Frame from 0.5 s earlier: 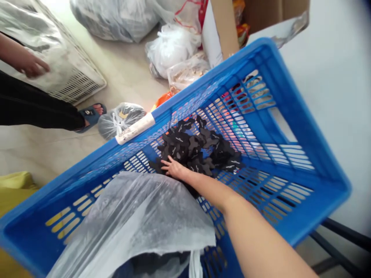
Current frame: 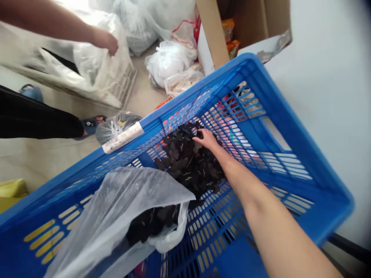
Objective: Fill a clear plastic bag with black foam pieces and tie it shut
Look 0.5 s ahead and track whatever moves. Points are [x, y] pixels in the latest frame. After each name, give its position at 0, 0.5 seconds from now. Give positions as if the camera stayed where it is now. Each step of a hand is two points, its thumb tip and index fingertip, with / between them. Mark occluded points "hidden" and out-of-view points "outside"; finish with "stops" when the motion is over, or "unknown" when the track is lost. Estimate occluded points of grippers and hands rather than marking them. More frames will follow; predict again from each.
bunch of black foam pieces: [191, 161] [200, 160]
right hand: [192, 138]/[196, 131] [185, 128]/[188, 124]

